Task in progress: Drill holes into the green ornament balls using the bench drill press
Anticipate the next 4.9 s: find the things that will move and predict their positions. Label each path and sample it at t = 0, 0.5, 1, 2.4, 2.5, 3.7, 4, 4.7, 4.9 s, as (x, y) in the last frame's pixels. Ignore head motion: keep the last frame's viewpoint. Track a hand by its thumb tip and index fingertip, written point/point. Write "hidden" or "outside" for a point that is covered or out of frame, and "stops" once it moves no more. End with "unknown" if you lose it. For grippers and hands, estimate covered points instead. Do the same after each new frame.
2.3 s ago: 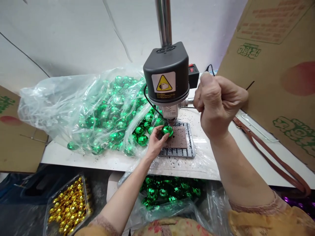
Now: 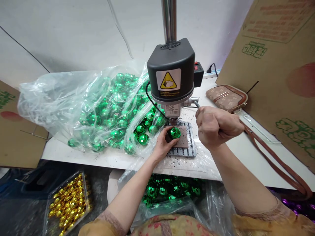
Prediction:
green ornament ball: (175, 134) (175, 134) (173, 154) hidden hidden hidden hidden hidden hidden
left hand: (178, 138)/(174, 126) (179, 139)/(174, 127) (178, 160)/(172, 148) (171, 138)/(170, 128) (172, 138)/(171, 128) (179, 137)/(173, 127) stops
right hand: (199, 114)/(209, 131) (197, 119)/(210, 136) (210, 67)/(210, 103) (211, 72)/(209, 107) (212, 72)/(209, 107) (210, 69)/(211, 105) (207, 94)/(207, 121) (201, 111)/(211, 129) (199, 114)/(211, 132)

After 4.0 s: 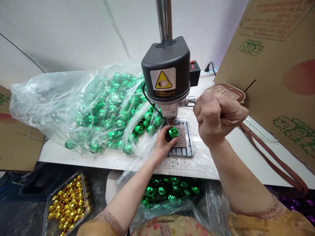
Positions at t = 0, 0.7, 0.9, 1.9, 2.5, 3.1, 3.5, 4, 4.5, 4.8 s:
green ornament ball: (173, 133) (172, 133) (173, 134) (169, 183) hidden hidden hidden hidden hidden hidden
green ornament ball: hidden hidden hidden hidden (141, 126) (162, 135) (166, 132) (169, 132) (172, 133) (172, 133)
left hand: (177, 137)/(171, 126) (178, 137)/(171, 128) (178, 137)/(171, 127) (179, 192)/(172, 172) (143, 131)/(144, 124) (166, 138)/(162, 127) (169, 133)/(165, 125) (175, 136)/(170, 126) stops
right hand: (203, 94)/(204, 122) (198, 111)/(208, 129) (196, 114)/(208, 132) (205, 66)/(206, 99) (206, 64)/(206, 100) (207, 59)/(206, 99) (209, 59)/(208, 99) (211, 61)/(205, 99) (209, 60)/(206, 101) (204, 91)/(205, 119)

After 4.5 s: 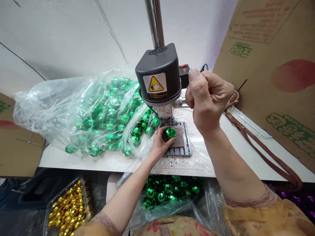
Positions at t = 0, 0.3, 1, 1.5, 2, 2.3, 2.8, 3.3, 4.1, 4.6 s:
drill press feed lever: (184, 100) (185, 101) (186, 104) (183, 100) (188, 97) (188, 97) (188, 93) (185, 103) (180, 105) (181, 105)
green ornament ball: (170, 134) (170, 134) (170, 134) (169, 135) (164, 189) hidden hidden hidden hidden hidden
green ornament ball: hidden hidden hidden hidden hidden hidden hidden hidden (147, 127) (151, 137)
left hand: (174, 138)/(168, 128) (174, 137)/(168, 128) (174, 137)/(169, 128) (174, 137)/(167, 128) (162, 197)/(170, 195) (158, 182)/(159, 180) (160, 180)/(164, 175) (161, 187)/(168, 182) (150, 133)/(151, 124) (145, 132)/(147, 130)
right hand: (191, 66)/(195, 102) (191, 93)/(196, 119) (190, 113)/(199, 130) (188, 67)/(194, 100) (192, 52)/(194, 90) (193, 45)/(197, 85) (192, 42)/(195, 85) (194, 54)/(197, 88) (190, 66)/(195, 96) (191, 65)/(196, 96)

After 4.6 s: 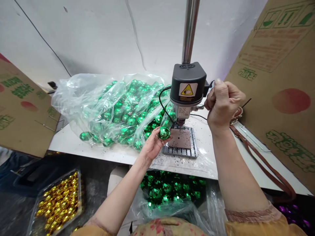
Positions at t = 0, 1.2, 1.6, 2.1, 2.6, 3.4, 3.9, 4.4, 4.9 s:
green ornament ball: (164, 133) (177, 132) (178, 133) (179, 135) (180, 134) (180, 135) (180, 135) (180, 135) (177, 175)
left hand: (161, 128)/(161, 127) (180, 136)/(174, 129) (182, 138)/(176, 129) (184, 139)/(178, 130) (184, 138)/(179, 131) (184, 138)/(179, 130) (184, 139)/(179, 131) (184, 139)/(179, 130) (182, 179)/(180, 167)
right hand: (216, 79)/(215, 101) (217, 78)/(215, 100) (220, 75)/(216, 99) (215, 77)/(215, 100) (215, 96)/(215, 117) (211, 108)/(217, 125) (208, 114)/(216, 129) (206, 118)/(214, 132) (213, 83)/(216, 104)

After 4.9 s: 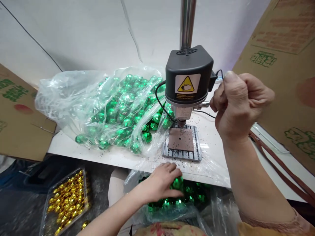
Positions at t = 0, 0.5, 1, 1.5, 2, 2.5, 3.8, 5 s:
green ornament ball: hidden hidden (172, 131) (174, 132) (178, 133) (180, 135) stops
left hand: (184, 187)/(180, 173) (157, 122)/(162, 116) (169, 129)/(166, 126) (177, 133)/(170, 128) (183, 136)/(175, 127) (185, 140)/(179, 129) stops
right hand: (226, 73)/(228, 103) (228, 77)/(228, 106) (228, 78)/(227, 108) (231, 76)/(225, 107) (227, 70)/(228, 102) (231, 63)/(228, 92) (220, 107)/(229, 129) (212, 121)/(222, 138)

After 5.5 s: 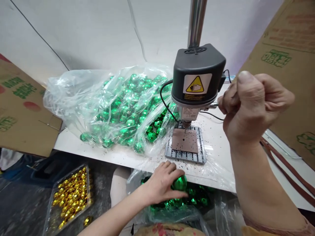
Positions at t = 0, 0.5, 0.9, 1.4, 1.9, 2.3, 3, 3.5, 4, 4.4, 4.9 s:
green ornament ball: hidden (159, 130) (166, 135) (181, 137) (187, 136) (188, 136) (188, 136) (187, 136) (187, 136) (187, 159) (154, 215)
left hand: (187, 191)/(184, 172) (163, 134)/(165, 127) (161, 132)/(163, 125) (179, 139)/(176, 130) (185, 140)/(181, 130) (189, 140)/(183, 130) (189, 140)/(183, 130) (189, 140)/(183, 130) (189, 140)/(183, 130) (193, 167)/(186, 154) (158, 138)/(159, 135)
right hand: (239, 76)/(240, 105) (242, 77)/(238, 106) (243, 76)/(241, 107) (245, 76)/(238, 108) (245, 74)/(239, 106) (245, 64)/(238, 98) (237, 105)/(237, 130) (227, 115)/(236, 136) (221, 123)/(233, 142) (240, 72)/(241, 102) (242, 76)/(241, 107)

